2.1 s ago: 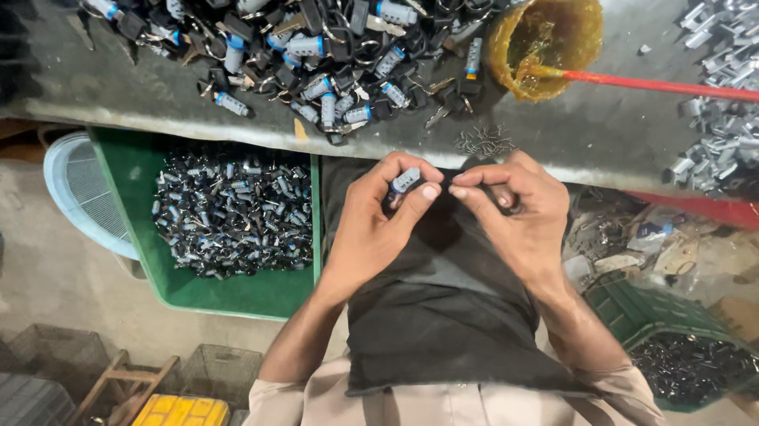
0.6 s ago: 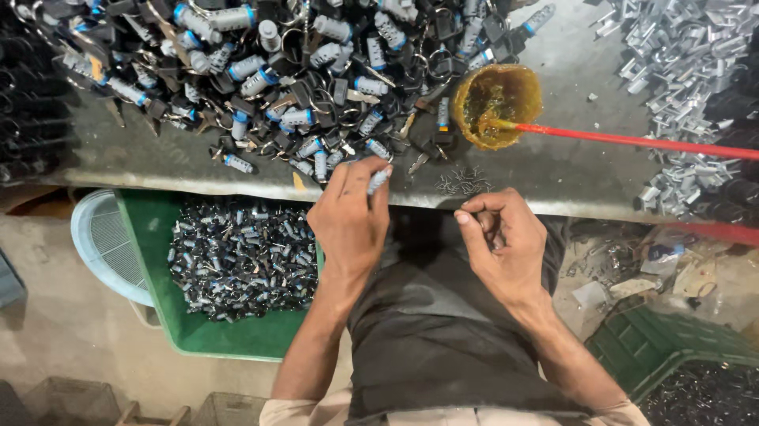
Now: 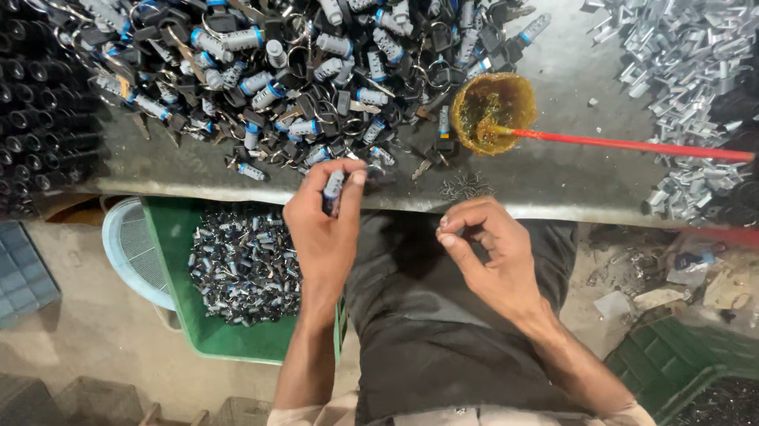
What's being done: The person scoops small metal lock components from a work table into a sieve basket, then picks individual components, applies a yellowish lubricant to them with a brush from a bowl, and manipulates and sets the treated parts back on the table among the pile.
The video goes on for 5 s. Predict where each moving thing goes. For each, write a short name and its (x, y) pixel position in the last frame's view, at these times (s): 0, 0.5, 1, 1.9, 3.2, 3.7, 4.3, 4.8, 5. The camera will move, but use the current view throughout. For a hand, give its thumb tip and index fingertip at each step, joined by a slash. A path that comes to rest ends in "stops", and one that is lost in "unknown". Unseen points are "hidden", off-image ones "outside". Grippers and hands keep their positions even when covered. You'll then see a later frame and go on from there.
grey-blue lock cylinder with keys: (334, 186) (369, 251) hidden hidden hidden hidden hidden hidden hidden
left hand: (358, 174)/(353, 169) (377, 251)/(381, 245) (403, 197)/(389, 194) (396, 194)/(388, 186) (397, 189)/(392, 174) (392, 189)/(385, 175) (389, 177)/(377, 157) (373, 199)/(368, 194) (379, 216)/(374, 207)
right hand: (447, 241)/(452, 230) (488, 261)/(492, 256) (533, 144)/(538, 127) (568, 143)/(579, 131) (559, 138)/(572, 130) (539, 150)/(550, 143) (548, 140)/(562, 133) (539, 151)/(549, 144) (543, 158)/(555, 152)

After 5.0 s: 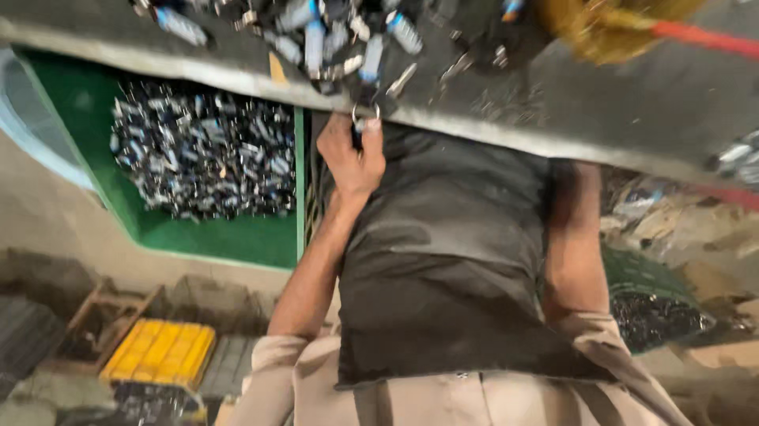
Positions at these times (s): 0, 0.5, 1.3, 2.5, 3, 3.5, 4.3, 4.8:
red-handled brush: (694, 34) hidden hidden hidden (683, 89) (716, 33) (748, 30) (748, 30)
grey-blue lock cylinder with keys: hidden hidden (435, 195) (521, 166) (575, 90) (595, 117) hidden hidden
grey-blue lock cylinder with keys: (371, 62) (371, 62) (371, 62) (371, 62) (371, 62) (371, 62) (402, 67) (444, 182)
left hand: (371, 120)/(366, 107) (382, 121)/(376, 122) (431, 205)/(436, 181) (488, 187)/(488, 161) (512, 123)/(533, 125) (527, 148)/(549, 146) (402, 75)/(383, 52) (437, 200)/(458, 180)
right hand: (568, 72)/(584, 66) (583, 78)/(600, 71) (454, 213)/(469, 208) (631, 177)/(707, 150) (670, 224)/(739, 191) (667, 191)/(734, 143) (462, 146)/(452, 106) (487, 191)/(506, 185)

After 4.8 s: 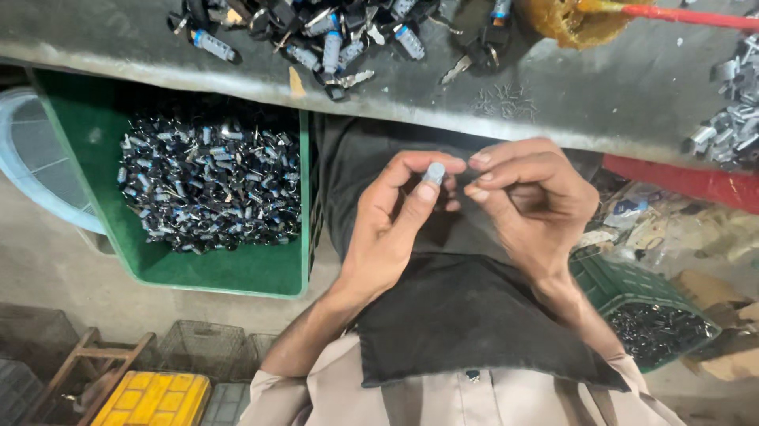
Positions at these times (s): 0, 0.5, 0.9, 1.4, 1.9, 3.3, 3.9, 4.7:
red-handled brush: (674, 14) (674, 14) (674, 14) (726, 20) (675, 10) stops
grey-blue lock cylinder with keys: (433, 176) (437, 177) (453, 191) (529, 63) (475, 168) hidden hidden hidden
grey-blue lock cylinder with keys: hidden hidden hidden hidden hidden (427, 139) (449, 109) (458, 134)
left hand: (427, 192)/(445, 175) (431, 190)/(442, 171) (443, 191)/(460, 178) (496, 84)/(511, 76) (472, 165)/(487, 144) (415, 134)/(452, 139) (456, 112)/(447, 103) (453, 146)/(463, 125)
right hand: (472, 184)/(489, 176) (452, 189)/(466, 179) (465, 207)/(501, 153) outside (690, 69)/(679, 56) (470, 164)/(484, 150) (465, 130)/(474, 120) (473, 145)/(489, 142)

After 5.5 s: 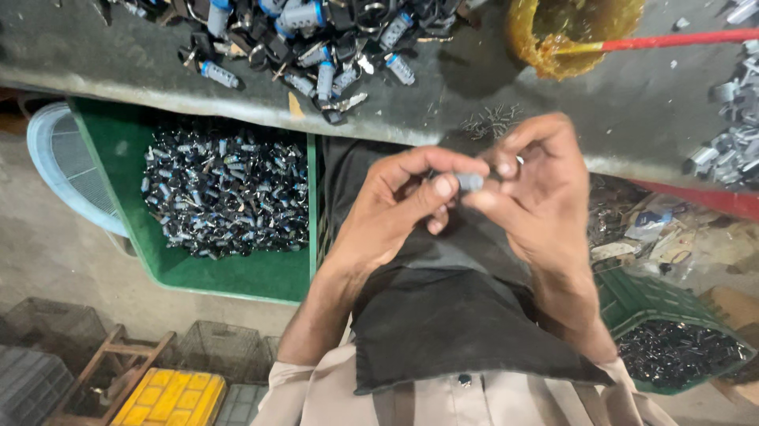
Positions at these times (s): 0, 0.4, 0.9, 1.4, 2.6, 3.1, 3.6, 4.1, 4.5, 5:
red-handled brush: (666, 40) (706, 56) (730, 62) (700, 79) (700, 79) (700, 79) (703, 63) (716, 91) (703, 72) (703, 72)
grey-blue lock cylinder with keys: (466, 182) (507, 85) (521, 87) (385, 203) hidden hidden hidden hidden hidden hidden
grey-blue lock cylinder with keys: (401, 70) (401, 70) (401, 70) (401, 70) (448, 167) (459, 176) (486, 142) (522, 82) hidden hidden
left hand: (455, 179)/(475, 167) (480, 98)/(497, 89) (488, 98)/(511, 86) (377, 183)/(428, 167) (444, 181)/(455, 152) (450, 191)/(464, 165) (459, 163)/(463, 145) (481, 110)/(503, 95) (275, 210)/(292, 191) (361, 112)/(349, 90)
right hand: (484, 185)/(524, 136) (713, 83)/(726, 61) outside (561, 135)/(565, 109) (483, 174)/(499, 169) (470, 182)/(488, 174) (695, 92)/(728, 51) (758, 99)/(752, 81) (549, 153)/(550, 123) (524, 162)/(529, 141)

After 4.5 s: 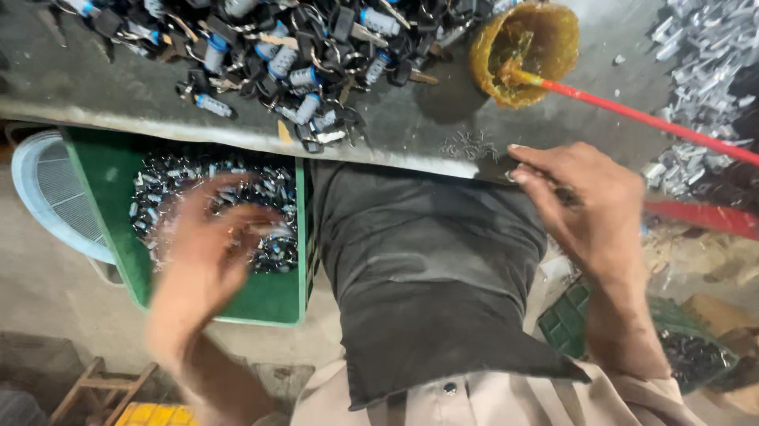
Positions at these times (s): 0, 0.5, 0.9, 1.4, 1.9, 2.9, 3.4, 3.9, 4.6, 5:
red-handled brush: (640, 116) (640, 116) (640, 116) (640, 116) (640, 116) (669, 111) (642, 106) stops
grey-blue lock cylinder with keys: (307, 109) (307, 109) (312, 100) (414, 181) (446, 189) (478, 90) (330, 234) hidden hidden hidden
grey-blue lock cylinder with keys: hidden hidden hidden hidden hidden hidden hidden (330, 99) (343, 136) (384, 138)
left hand: (264, 234)/(280, 216) (346, 141)/(334, 122) (348, 132)/(344, 118) (413, 181)/(419, 165) (436, 198)/(457, 171) (446, 107)/(465, 100) (324, 228)/(341, 213) (332, 111)/(317, 95) (312, 118)/(352, 115) (372, 142)/(392, 118)
right hand: (520, 177)/(518, 150) (499, 185)/(502, 166) (520, 175)/(537, 178) (475, 197)/(487, 190) (461, 200)/(471, 191) (702, 123)/(704, 114) (514, 183)/(520, 147) (495, 178)/(494, 157) (495, 189)/(503, 188) (426, 197)/(435, 192)

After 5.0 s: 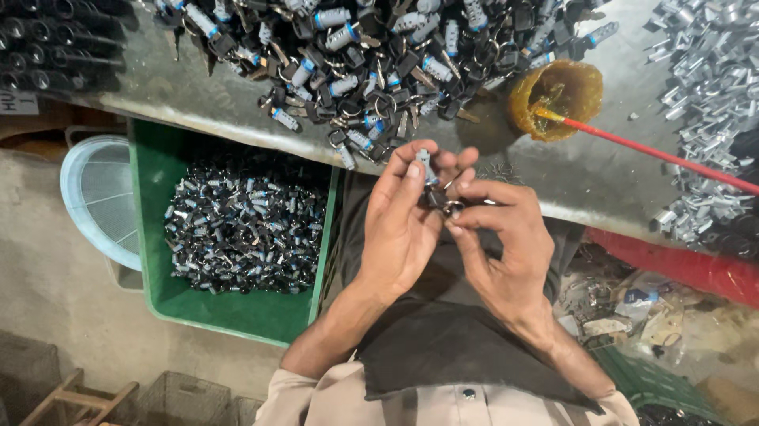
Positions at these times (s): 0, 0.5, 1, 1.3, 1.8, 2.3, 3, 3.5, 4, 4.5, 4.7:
red-handled brush: (652, 153) (652, 153) (652, 153) (652, 153) (652, 153) (652, 153) (652, 153) (652, 153) (652, 153) (653, 169) (645, 179)
yellow grease bowl: (555, 101) (555, 101) (555, 101) (555, 101) (555, 101) (555, 101) (555, 101) (555, 101) (555, 101) (539, 124) (537, 126)
grey-blue lock cylinder with keys: (425, 166) (425, 180) (437, 183) (426, 188) (433, 204) (445, 209) (482, 196) (486, 199) (417, 195) (462, 146) (441, 177)
grey-blue lock cylinder with keys: (448, 206) (443, 179) (454, 192) (447, 180) (449, 201) (457, 203) (456, 199) (415, 144) (432, 127) stops
left hand: (414, 167)/(433, 150) (419, 177)/(432, 164) (445, 193)/(431, 179) (444, 187)/(425, 182) (460, 219)/(461, 183) (467, 223)/(476, 194) (465, 224)/(469, 182) (437, 180)/(411, 125) (424, 201)/(440, 178) (465, 151)/(478, 119) (441, 177)/(472, 158)
right hand: (454, 222)/(465, 216) (450, 223)/(458, 219) (464, 213)/(475, 211) (468, 218)/(467, 216) (472, 220)/(482, 227) (483, 230)/(495, 226) (488, 208)/(500, 197) (505, 216)/(521, 211) (552, 202)/(568, 203) (600, 139)/(614, 136) (556, 196)/(580, 196)

